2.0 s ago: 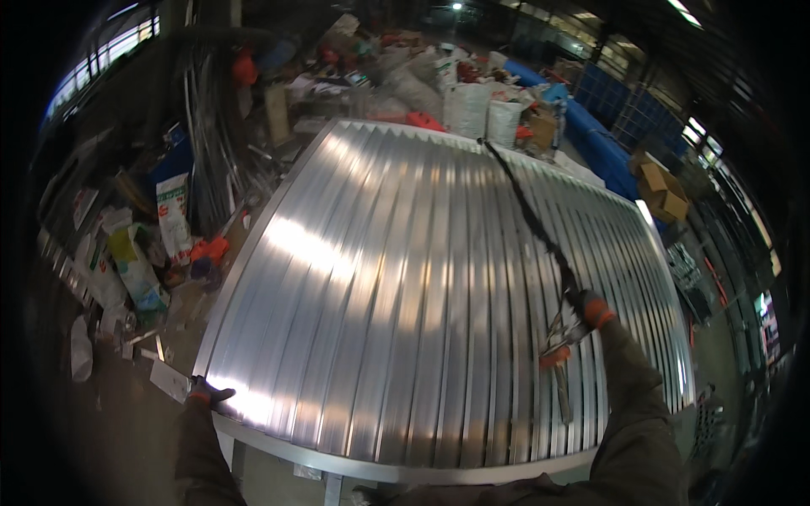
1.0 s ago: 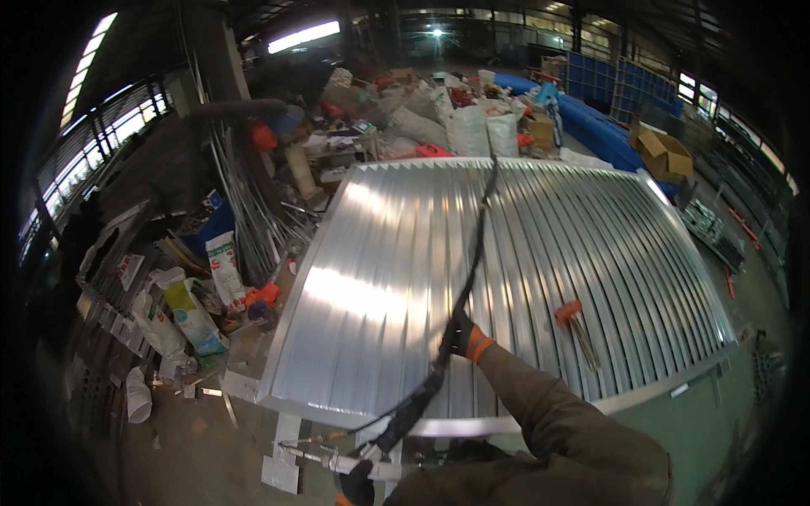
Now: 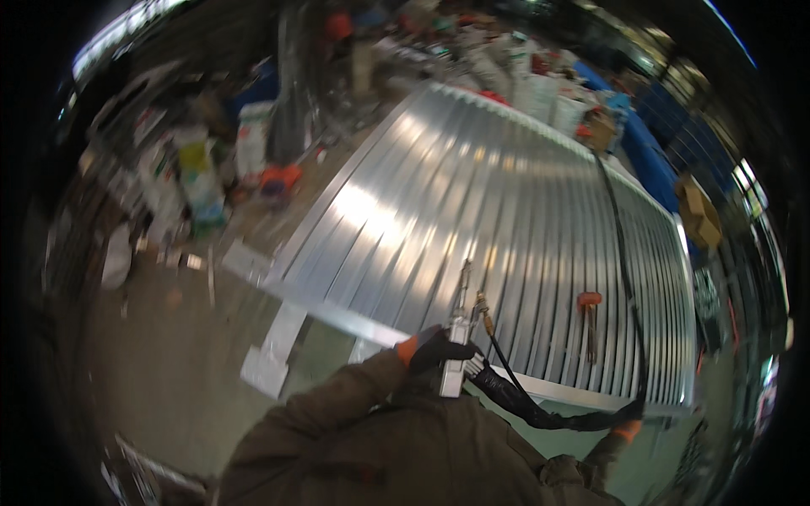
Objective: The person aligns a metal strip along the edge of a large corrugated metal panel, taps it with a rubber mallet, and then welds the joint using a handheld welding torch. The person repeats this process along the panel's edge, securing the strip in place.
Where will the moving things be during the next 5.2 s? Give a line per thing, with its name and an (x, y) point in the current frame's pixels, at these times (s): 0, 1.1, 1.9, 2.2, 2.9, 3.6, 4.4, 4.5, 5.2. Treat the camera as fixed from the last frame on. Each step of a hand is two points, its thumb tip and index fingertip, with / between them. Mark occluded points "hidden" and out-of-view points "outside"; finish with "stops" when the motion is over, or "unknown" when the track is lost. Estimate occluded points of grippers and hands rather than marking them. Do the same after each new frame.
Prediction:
silver handheld welding torch with black cable: (458, 344) (391, 265) (283, 234) (288, 245) stops
left hand: (468, 354)/(472, 352) (285, 309)/(300, 315) (326, 312)/(332, 318) (333, 310)/(337, 313) (334, 305)/(322, 314) (328, 316)/(336, 318) (347, 317)/(349, 321) (347, 318)/(349, 321) (329, 303)/(334, 308)
right hand: (632, 396)/(633, 396) (400, 287)/(396, 277) (292, 247)/(294, 242) (297, 256)/(299, 250) (296, 260)/(301, 255) (298, 260)/(300, 254) (299, 260)/(303, 254) stops

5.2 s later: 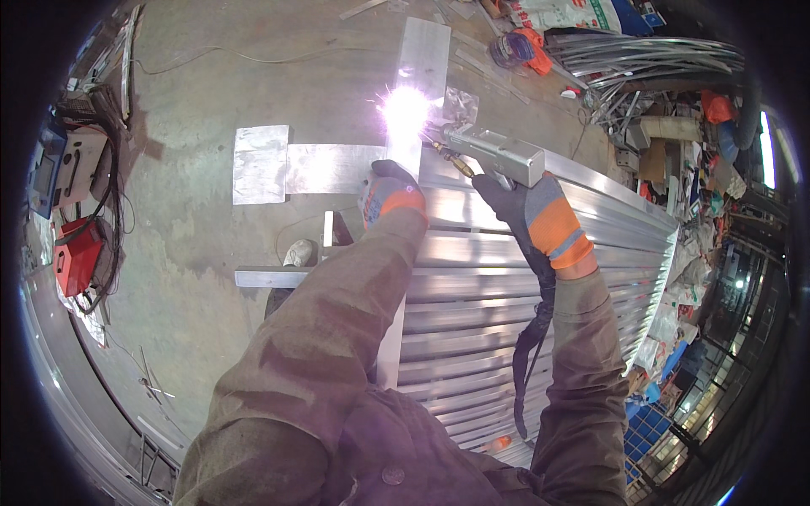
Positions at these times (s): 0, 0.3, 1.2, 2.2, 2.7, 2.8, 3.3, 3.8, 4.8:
silver handheld welding torch with black cable: (491, 152) (494, 153) (497, 156) (504, 163) (495, 144) (491, 144) (487, 144) (487, 144) (492, 148)
left hand: (407, 195)/(403, 202) (401, 184)/(399, 193) (400, 190)/(393, 192) (390, 183)/(389, 188) (394, 198)/(394, 201) (391, 198)/(386, 200) (393, 189)/(390, 196) (397, 199)/(394, 203) (396, 199)/(394, 202)
right hand: (477, 183)/(489, 183) (481, 181)/(489, 178) (486, 188)/(496, 184) (497, 203)/(502, 188) (482, 176)/(490, 170) (478, 173)/(486, 168) (473, 175)/(483, 169) (474, 175)/(485, 169) (481, 180)/(493, 174)

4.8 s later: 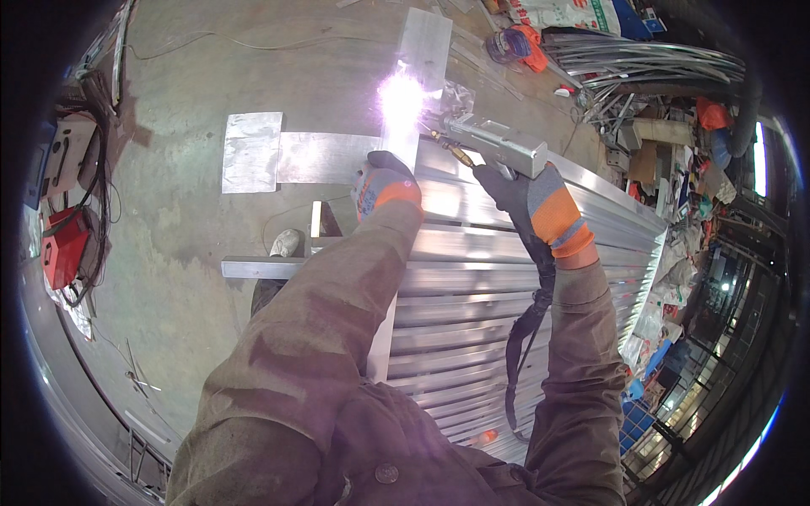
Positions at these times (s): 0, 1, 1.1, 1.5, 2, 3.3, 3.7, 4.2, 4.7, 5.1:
silver handheld welding torch with black cable: (491, 143) (498, 149) (499, 149) stops
left hand: (386, 190)/(383, 193) (384, 191)/(381, 194) (384, 192)/(380, 195) (383, 191)/(380, 194) (383, 189)/(380, 193) (372, 166)/(370, 171) (370, 172)/(372, 180) (372, 176)/(372, 183) (393, 183)/(386, 185) (381, 180)/(378, 184)
right hand: (479, 175)/(490, 169) (488, 184)/(494, 170) stops

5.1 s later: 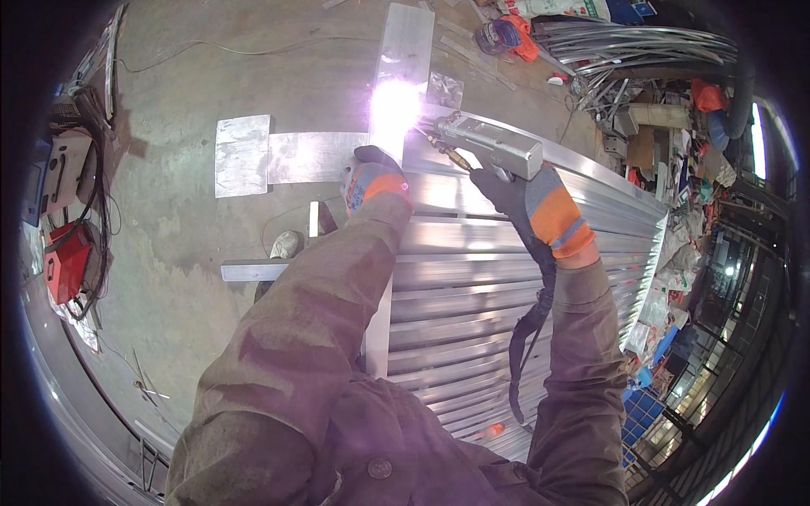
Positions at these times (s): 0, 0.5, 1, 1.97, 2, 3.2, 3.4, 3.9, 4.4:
silver handheld welding torch with black cable: (486, 142) (490, 144) (493, 147) (509, 276) (504, 278) (376, 256) (390, 258) stops
left hand: (375, 177)/(372, 181) (387, 174)/(378, 179) (401, 192)/(393, 191) (355, 161)/(352, 167) (361, 162)/(354, 168) (457, 104)/(452, 91) (475, 114)/(461, 113) (481, 128)/(471, 133) (466, 125)/(462, 135)
right hand: (476, 177)/(484, 167) (482, 181)/(491, 173) (483, 184)/(491, 173) (487, 310)/(498, 284) (478, 317)/(491, 291) (364, 309)/(389, 290) (434, 247)/(468, 236) (447, 166)/(501, 170) (445, 162)/(490, 169)

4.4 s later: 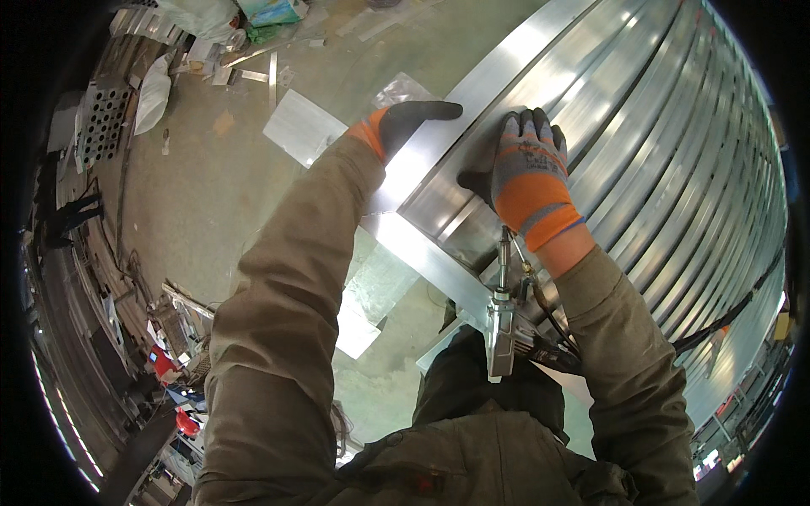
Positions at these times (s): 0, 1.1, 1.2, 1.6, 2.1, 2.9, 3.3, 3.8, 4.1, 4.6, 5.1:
left hand: (445, 114)/(457, 119) (457, 105)/(450, 106) (464, 115)/(441, 98) (467, 132)/(422, 92) (464, 128)/(413, 91) (469, 134)/(408, 91) (469, 141)/(430, 112) (453, 111)/(469, 127) (454, 109)/(473, 123) (454, 113)/(472, 123) (486, 148)/(456, 90)
right hand: (469, 173)/(513, 121) (481, 166)/(502, 125) (477, 156)/(495, 131) (484, 143)/(495, 135) (516, 229)/(537, 190) (550, 236)/(566, 195) (490, 152)/(523, 109) (483, 161)/(528, 112) (486, 161)/(527, 111) (486, 165)/(527, 110) (482, 160)/(526, 113)

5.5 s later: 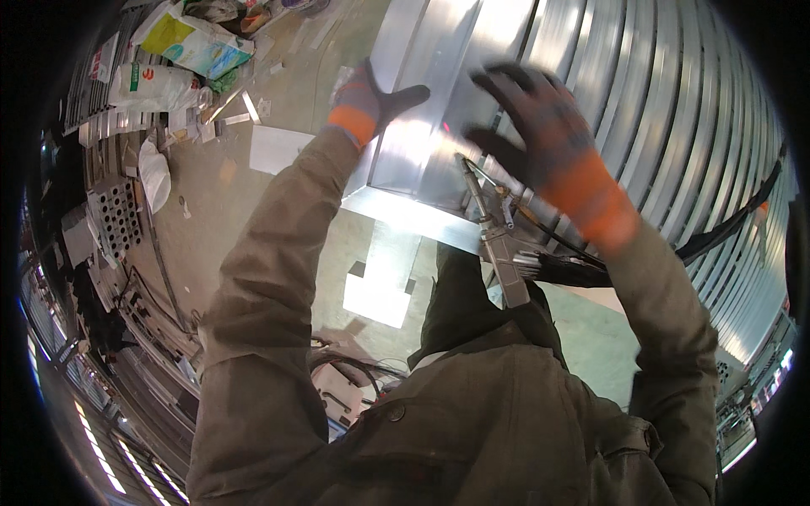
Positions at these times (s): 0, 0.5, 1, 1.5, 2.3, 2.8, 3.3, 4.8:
silver handheld welding torch with black cable: (500, 248) (500, 248) (504, 249) (482, 201) (451, 154) (449, 157) (449, 156) (461, 152)
left hand: (423, 96)/(377, 63) (422, 89)/(369, 54) (429, 89)/(370, 55) (435, 90)/(377, 56) (435, 92)/(380, 58) (432, 91)/(381, 57) (431, 91)/(373, 59) (433, 81)/(369, 56)
right hand: (478, 135)/(480, 76) (545, 272)/(529, 240) (551, 274)/(537, 242) (516, 239)/(506, 188) (479, 189)/(467, 158) (481, 193)/(461, 159) (478, 186)/(459, 161) (487, 186)/(473, 160)

